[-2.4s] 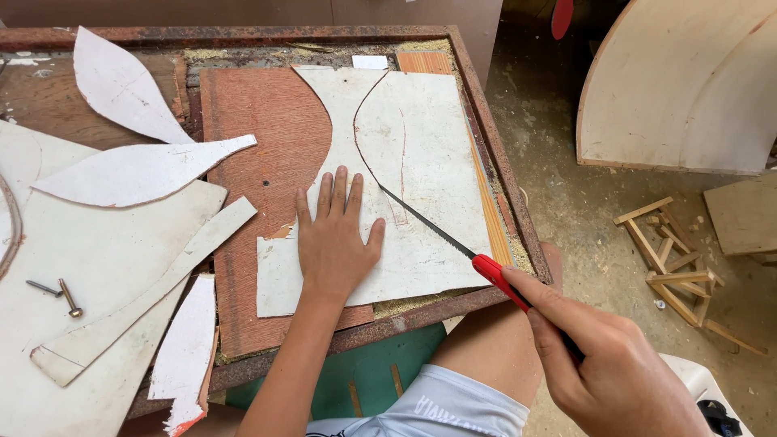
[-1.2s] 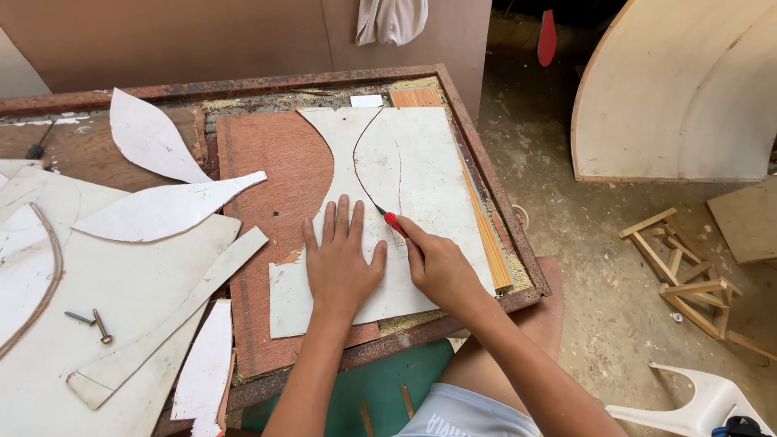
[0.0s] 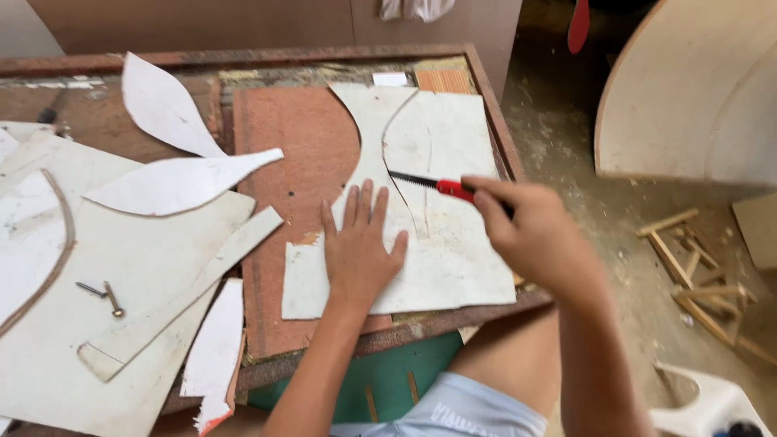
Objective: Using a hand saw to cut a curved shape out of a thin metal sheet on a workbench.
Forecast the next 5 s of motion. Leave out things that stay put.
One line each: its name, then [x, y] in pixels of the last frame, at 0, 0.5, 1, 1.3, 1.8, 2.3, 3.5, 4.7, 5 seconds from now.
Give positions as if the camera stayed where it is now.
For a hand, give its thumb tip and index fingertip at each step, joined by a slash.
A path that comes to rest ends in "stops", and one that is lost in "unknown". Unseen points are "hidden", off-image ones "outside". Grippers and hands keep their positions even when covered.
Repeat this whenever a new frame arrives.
hand saw with red and black handle: [452, 188] [471, 234] [443, 222] [451, 223] [423, 212] [425, 218] hidden [471, 239] [466, 274]
white sheet with curved cut and traced outline: [403, 202] [404, 199] [408, 196] [405, 200] [405, 204] [402, 202] [408, 202] [415, 216] [415, 218]
right hand: [470, 199]/[448, 184] [498, 261]/[475, 231] [464, 244]/[441, 224] [468, 240]/[443, 219] [431, 225]/[420, 211] [433, 228]/[420, 212] [429, 223]/[410, 215] [513, 277]/[516, 213] [486, 313]/[473, 266]

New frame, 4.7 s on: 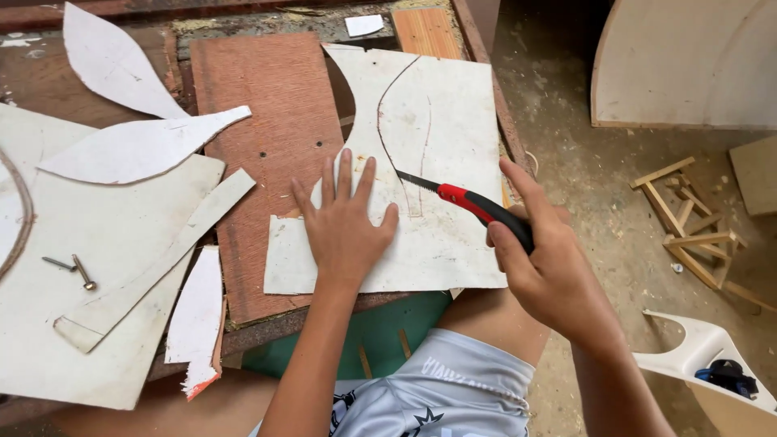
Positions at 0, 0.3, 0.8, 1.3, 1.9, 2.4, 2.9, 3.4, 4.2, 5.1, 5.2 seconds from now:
hand saw with red and black handle: [453, 194] [446, 230] [441, 229] [412, 197] [455, 235] [422, 209] [414, 194] [429, 195] [488, 212] [471, 248] [485, 257]
left hand: [393, 205]/[372, 159] [396, 203]/[374, 156] [395, 207]/[376, 160] [397, 208]/[378, 164] [395, 209]/[378, 164] [397, 211]/[380, 165] [395, 210]/[367, 164] [400, 207]/[374, 163] [401, 206]/[371, 159] [390, 209]/[350, 165] [390, 210]/[350, 166]
right hand: [496, 232]/[501, 164] [467, 269]/[453, 221] [471, 268]/[451, 224] [425, 218]/[413, 189] [464, 260]/[444, 219] [435, 231]/[429, 200] [430, 217]/[418, 191] [457, 205]/[442, 184] [529, 261]/[510, 218] [506, 312]/[501, 260] [524, 321]/[517, 267]

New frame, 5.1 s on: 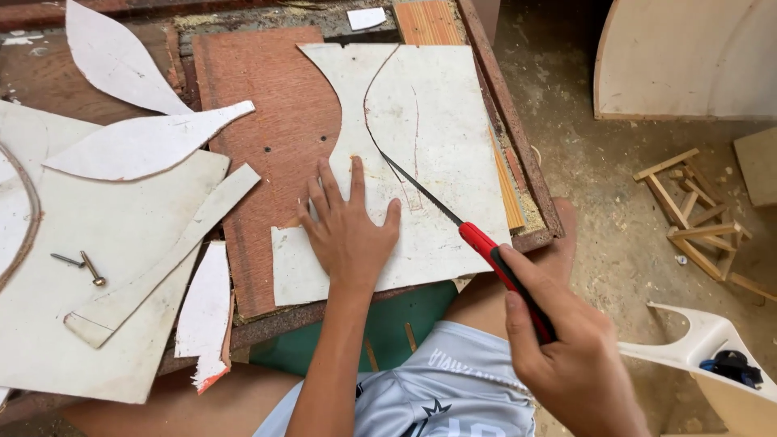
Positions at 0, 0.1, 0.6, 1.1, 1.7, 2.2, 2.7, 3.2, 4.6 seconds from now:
hand saw with red and black handle: [476, 238] [491, 247] [464, 227] [474, 226] [419, 203] [415, 188] [437, 170] [423, 216] [412, 202]
right hand: [512, 301]/[507, 249] [530, 310]/[523, 256] [497, 284]/[479, 230] [519, 277]/[497, 229] [438, 240]/[416, 201] [430, 196]/[416, 177] [462, 181]/[447, 160] [448, 259]/[423, 215] [420, 216]/[413, 192]

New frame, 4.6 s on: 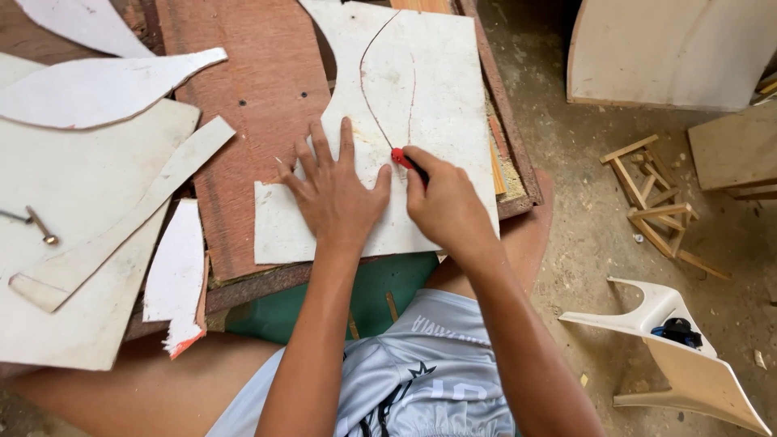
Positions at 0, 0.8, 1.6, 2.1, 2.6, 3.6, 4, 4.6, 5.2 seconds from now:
hand saw with red and black handle: [402, 158] [418, 172] [429, 167] [397, 140] [396, 103] [405, 145] [395, 78] [434, 153] [466, 168]
white sheet with curved cut and traced outline: [386, 136] [394, 138] [412, 146] [388, 126] [382, 128] [380, 121] [376, 118] [385, 128] [395, 134]
left hand: [386, 166]/[345, 121] [410, 199]/[371, 135] [420, 221]/[386, 147] [402, 187]/[363, 123] [448, 236]/[421, 176] [365, 90]/[354, 52] [348, 96]/[324, 57] [348, 97]/[326, 52] [372, 124]/[347, 80]
right hand: [410, 171]/[402, 149] [417, 211]/[404, 179] [423, 195]/[426, 170] [382, 218]/[377, 159] [433, 110]/[431, 120] [425, 174]/[422, 136] [423, 104]/[406, 81] [461, 202]/[456, 150] [495, 224]/[490, 176]

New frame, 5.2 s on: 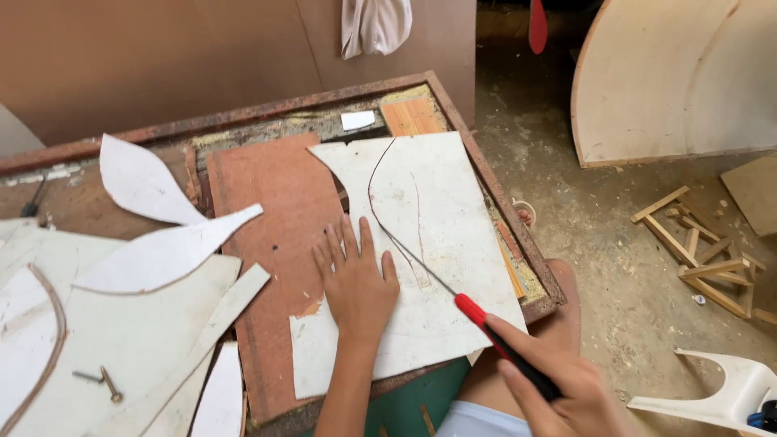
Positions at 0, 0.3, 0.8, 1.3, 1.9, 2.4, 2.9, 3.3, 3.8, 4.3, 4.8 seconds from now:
hand saw with red and black handle: [471, 308] [527, 337] [526, 363] [514, 361] [422, 285] [439, 289] [440, 302] [423, 293] [408, 254] [405, 226] [455, 310]
white sheet with curved cut and traced outline: [408, 257] [402, 253] [408, 250] [408, 250] [403, 246] [401, 246] [405, 250] [408, 254] [393, 233] [384, 226] [394, 236]
left hand: [386, 251]/[361, 217] [379, 251]/[358, 220] [387, 260]/[357, 230] [388, 260]/[355, 231] [388, 260]/[355, 231] [388, 259]/[353, 231] [391, 261]/[356, 231] [392, 262]/[357, 232] [413, 274]/[372, 236] [407, 273]/[367, 233] [405, 272]/[369, 234]
right hand: [507, 365]/[494, 316] [588, 406]/[565, 337] outside/[538, 352] outside/[524, 351] [441, 318]/[420, 285] [462, 314]/[443, 287] [466, 334]/[446, 302] [436, 314]/[419, 282] [419, 269]/[410, 247] [436, 243]/[416, 231] [492, 364]/[476, 314]

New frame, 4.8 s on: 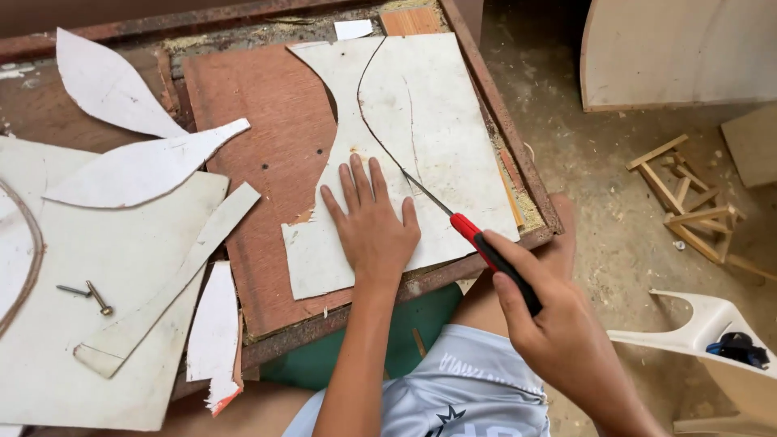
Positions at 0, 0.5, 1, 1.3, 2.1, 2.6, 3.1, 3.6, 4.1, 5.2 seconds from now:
hand saw with red and black handle: [465, 227] [482, 229] [478, 233] [474, 228] [417, 193] [425, 205] [433, 196] [430, 205] [437, 190] [423, 201]
white sheet with curved cut and traced outline: [398, 163] [399, 165] [401, 169] [399, 165] [402, 165] [401, 166] [404, 169] [410, 173] [404, 167] [397, 159]
right hand: [500, 279]/[486, 232] [525, 290]/[502, 235] [519, 289]/[493, 238] [512, 281]/[486, 234] [430, 212]/[420, 187] [439, 242]/[432, 198] [458, 214]/[459, 186] [431, 221]/[429, 198] [445, 195]/[430, 172] [429, 244]/[429, 218]

